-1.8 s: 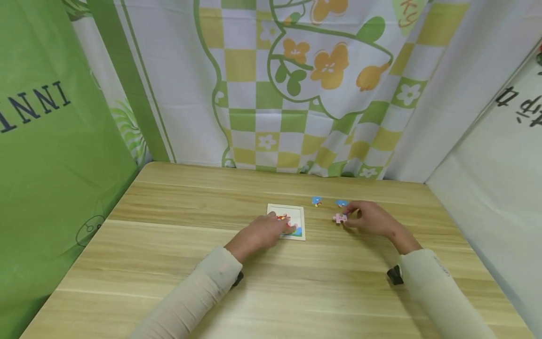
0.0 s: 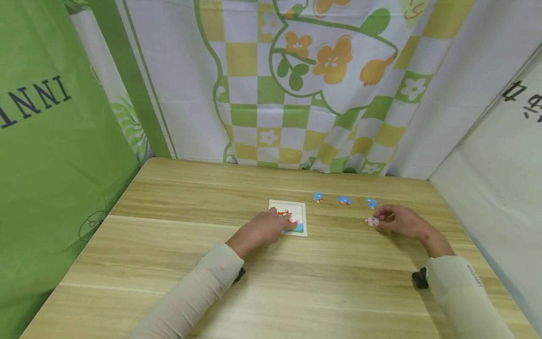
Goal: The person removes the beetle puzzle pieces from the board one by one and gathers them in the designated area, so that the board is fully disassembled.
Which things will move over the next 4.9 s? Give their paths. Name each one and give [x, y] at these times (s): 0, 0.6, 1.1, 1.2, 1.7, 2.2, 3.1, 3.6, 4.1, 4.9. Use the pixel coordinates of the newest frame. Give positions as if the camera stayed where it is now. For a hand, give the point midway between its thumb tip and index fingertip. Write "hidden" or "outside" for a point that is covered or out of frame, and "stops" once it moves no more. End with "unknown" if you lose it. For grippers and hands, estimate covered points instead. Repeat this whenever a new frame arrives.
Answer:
red and yellow spotted puzzle piece: [287, 215] [287, 215] [287, 215] [287, 215] [287, 215] [287, 215] [289, 215] [289, 213] [303, 210] [340, 216]
right hand: [376, 221] [347, 214] [317, 211] [311, 211] [299, 215] [298, 217] [296, 211] [298, 209] [312, 206] [348, 211]

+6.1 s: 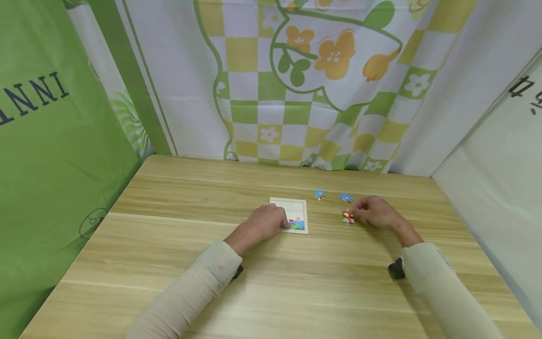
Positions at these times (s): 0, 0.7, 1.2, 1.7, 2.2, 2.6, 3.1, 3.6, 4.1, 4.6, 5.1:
blue and red puzzle piece: hidden hidden hidden hidden [278, 213] [278, 213] [278, 213] [279, 213] [278, 212] [284, 210] [309, 208]
left hand: [289, 227] [288, 227] [290, 227] [290, 228] [287, 230] [283, 232] [281, 234] [283, 235] [282, 236] [285, 234] [287, 230]
right hand: [354, 212] [354, 212] [339, 210] [309, 210] [293, 210] [288, 210] [286, 210] [285, 207] [286, 208] [292, 205] [316, 204]

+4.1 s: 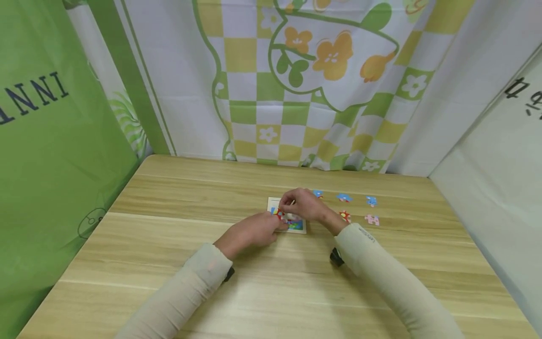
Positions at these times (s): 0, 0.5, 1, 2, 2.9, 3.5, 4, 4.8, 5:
blue and red puzzle piece: [277, 212] [282, 210] [308, 208] [319, 213] stops
right hand: [284, 208] [290, 204] [314, 203] [326, 208] [324, 209] [317, 212] [308, 218] [305, 221] [304, 222]

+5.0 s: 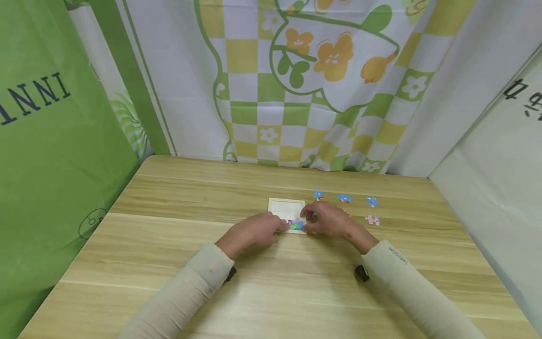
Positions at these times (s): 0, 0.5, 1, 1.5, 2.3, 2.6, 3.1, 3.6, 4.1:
pink, blue and green corner puzzle piece: [299, 225] [299, 224] [299, 225] [299, 224] [327, 224] [353, 230] [376, 238] stops
right hand: [305, 222] [305, 226] [306, 226] [306, 221] [336, 221] [359, 224] [384, 232] stops

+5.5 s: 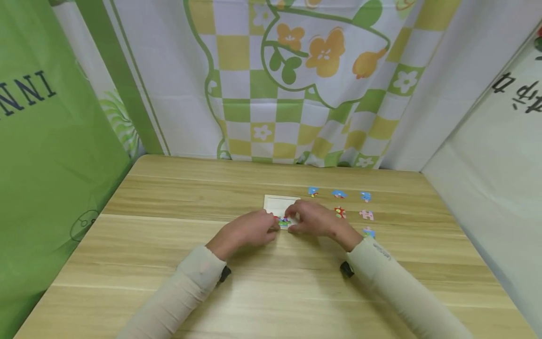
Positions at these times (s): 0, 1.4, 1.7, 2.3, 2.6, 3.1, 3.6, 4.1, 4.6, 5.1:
green and purple edge puzzle piece: [285, 223] [283, 222] [283, 222] [281, 222] [282, 221] [291, 217] [317, 220] [340, 229] stops
right hand: [291, 223] [291, 222] [291, 222] [290, 218] [291, 216] [299, 211] [326, 215] [347, 223] stops

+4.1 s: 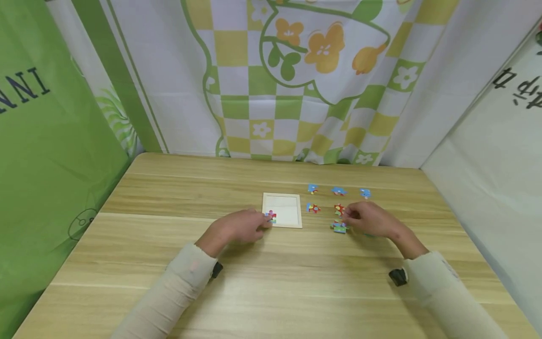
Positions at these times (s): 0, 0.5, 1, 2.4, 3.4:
right hand: [347, 221] [347, 223] [346, 223] [280, 218] [282, 219]

